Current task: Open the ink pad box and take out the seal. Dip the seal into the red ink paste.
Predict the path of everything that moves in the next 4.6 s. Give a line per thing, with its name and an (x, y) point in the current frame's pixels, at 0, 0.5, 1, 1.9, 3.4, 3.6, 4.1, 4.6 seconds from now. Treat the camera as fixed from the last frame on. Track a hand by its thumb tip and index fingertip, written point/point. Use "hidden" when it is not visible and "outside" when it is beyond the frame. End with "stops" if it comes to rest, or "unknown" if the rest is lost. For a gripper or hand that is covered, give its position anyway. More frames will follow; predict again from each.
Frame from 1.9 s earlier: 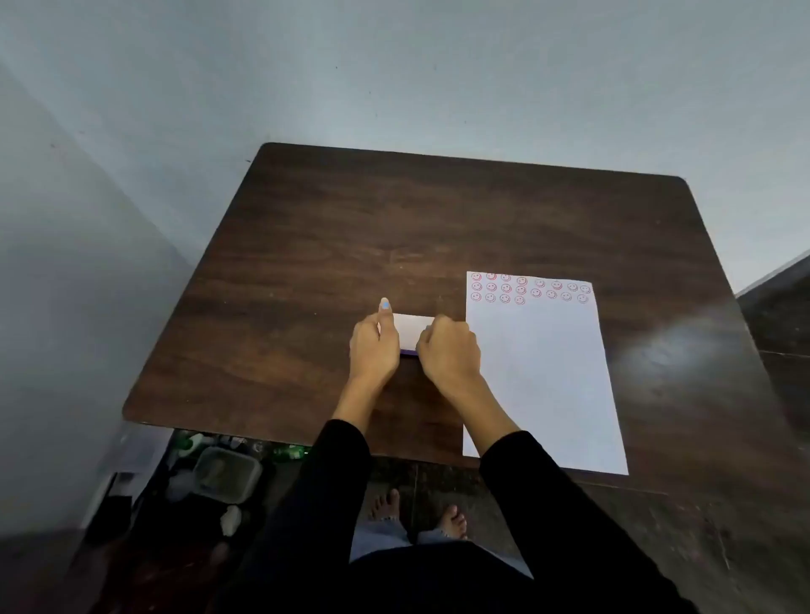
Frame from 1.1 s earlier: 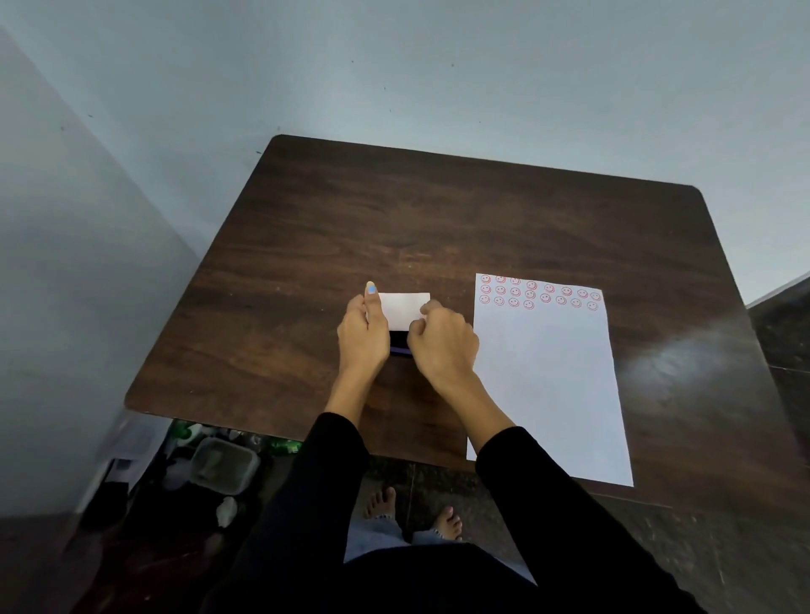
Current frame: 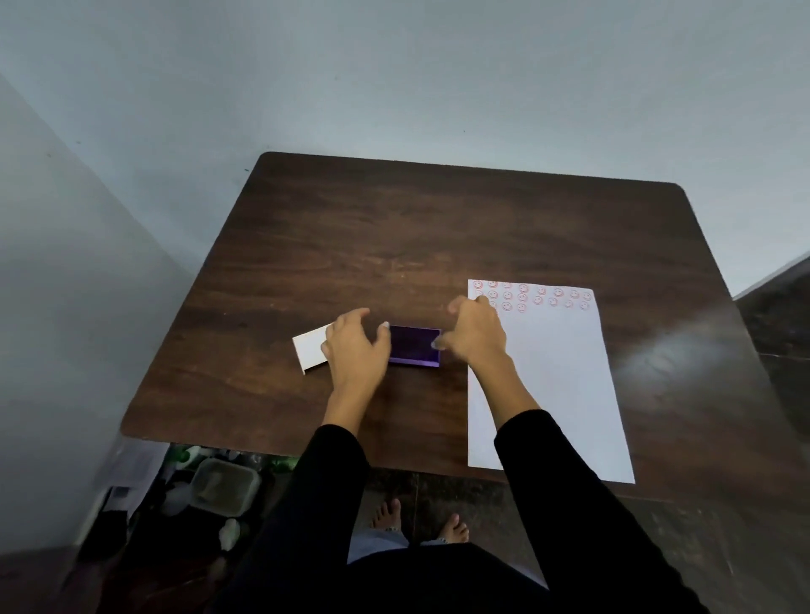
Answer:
small blue seal stamp: (457, 329) (455, 309) (446, 296) (485, 271) (408, 334) stops
round blue seal cap: (453, 339) (451, 318) (444, 306) (464, 359) (467, 377) stops
left hand: (383, 322)/(364, 309) (459, 320)/(444, 311) (452, 307)/(438, 299) (465, 367)/(458, 353) (419, 366)/(370, 327) stops
right hand: (435, 343)/(451, 313) (455, 304)/(453, 301) (438, 291)/(449, 295) (488, 268)/(477, 271) (398, 332)/(411, 328) stops

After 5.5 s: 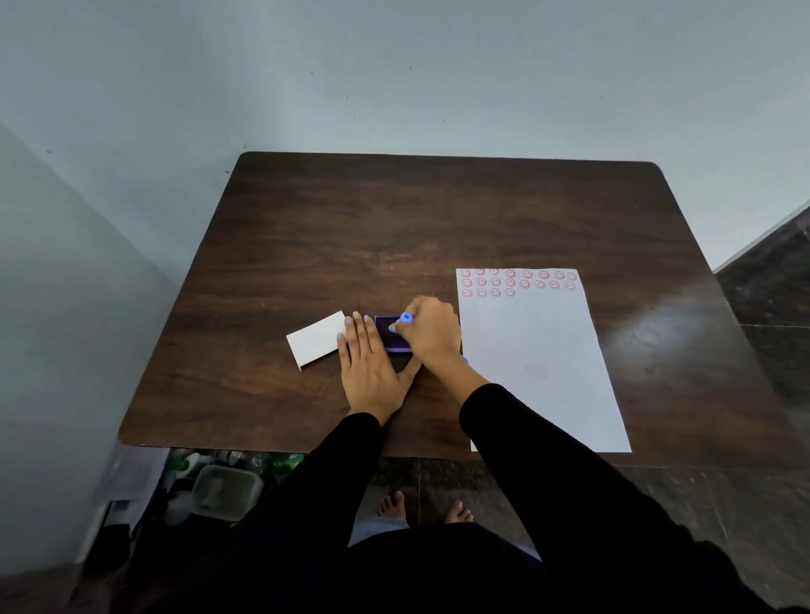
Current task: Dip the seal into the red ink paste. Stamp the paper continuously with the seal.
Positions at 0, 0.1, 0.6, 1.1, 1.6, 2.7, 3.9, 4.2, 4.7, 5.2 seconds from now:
small blue seal stamp: (405, 320) (423, 306) (519, 282) (547, 283) (542, 286) (528, 289) (528, 288) (528, 288) (579, 264) (549, 262)
left hand: (418, 354)/(364, 320) (423, 354)/(363, 318) (463, 289)/(443, 257) (463, 274)/(426, 248) (466, 278)/(426, 248) (466, 278)/(427, 248) (466, 278)/(427, 248) (466, 278)/(427, 248) (471, 272)/(427, 248) (484, 352)/(469, 319)
right hand: (394, 321)/(407, 317) (414, 300)/(423, 304) (521, 282)/(510, 284) (548, 280)/(547, 282) (533, 285)/(549, 281) (518, 289)/(532, 285) (520, 284)/(534, 285) (521, 282)/(535, 285) (571, 251)/(576, 263) (542, 254)/(541, 265)

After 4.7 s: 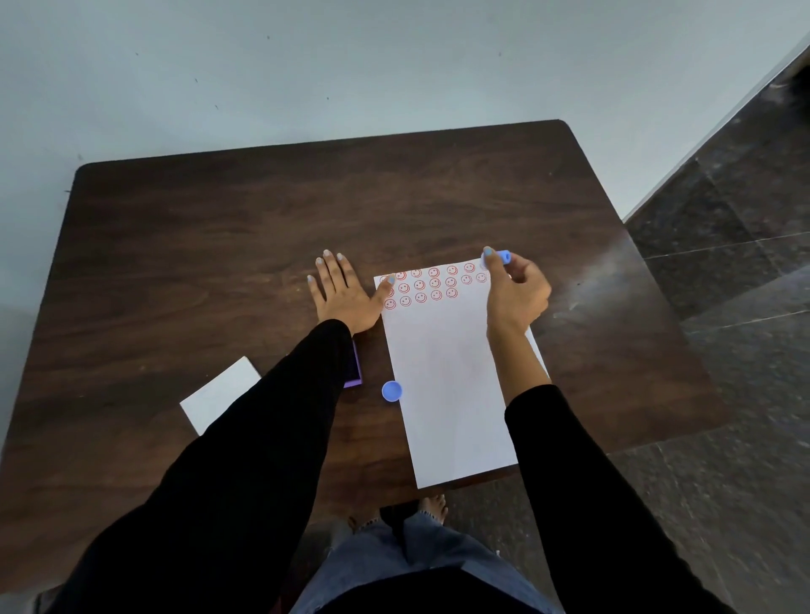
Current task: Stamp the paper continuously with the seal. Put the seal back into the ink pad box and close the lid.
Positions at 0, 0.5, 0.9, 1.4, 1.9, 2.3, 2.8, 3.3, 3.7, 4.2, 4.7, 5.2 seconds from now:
white ink pad lid: (220, 395) (220, 395) (220, 395) (220, 395) (220, 395) (220, 395) (220, 395) (220, 395) (220, 395) (225, 394) (293, 353) (321, 361)
small blue seal stamp: (500, 258) (470, 267) (423, 292) (396, 290) (354, 299) (349, 310) (345, 317) (374, 353) stops
round blue seal cap: (391, 391) (391, 391) (392, 389) (378, 346) (343, 311) (338, 317) (337, 324) (372, 361) (373, 364) stops
left hand: (390, 278)/(337, 256) (415, 377)/(394, 339) (399, 405)/(389, 369) (386, 356)/(374, 346) (364, 318)/(344, 307) (355, 324)/(341, 307) (347, 329)/(332, 308) (323, 356)/(305, 332) (244, 355)/(231, 345) (166, 426)/(152, 432) (248, 378)/(217, 375) (290, 393)/(261, 372)
right hand: (490, 246)/(497, 256) (460, 257)/(461, 267) (412, 276)/(421, 283) (391, 277)/(397, 279) (345, 292)/(354, 284) (342, 305)/(351, 286) (342, 315)/(346, 299) (374, 352)/(369, 339) (344, 355)/(336, 313) (265, 430)/(249, 372) (322, 384)/(321, 344) (348, 387)/(352, 356)

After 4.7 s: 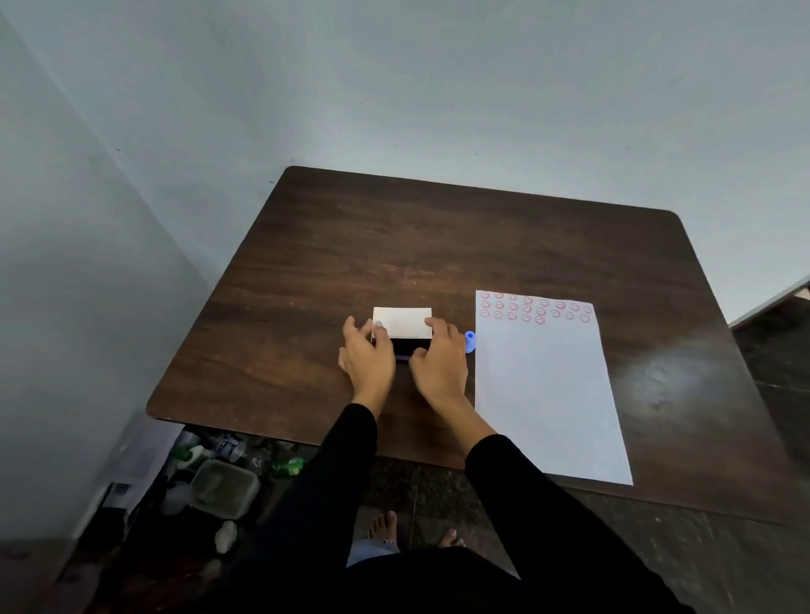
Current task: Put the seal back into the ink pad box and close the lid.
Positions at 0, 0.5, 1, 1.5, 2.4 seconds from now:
white ink pad lid: (402, 323) (420, 338) stops
left hand: (372, 324)/(347, 319) (392, 351)/(374, 330) (396, 356)/(380, 332) (403, 357)/(382, 333) (413, 367)/(383, 330)
right hand: (420, 350)/(427, 320) (438, 361)/(446, 340) (436, 356)/(447, 347) (451, 351)/(468, 318) (486, 365)/(504, 343)

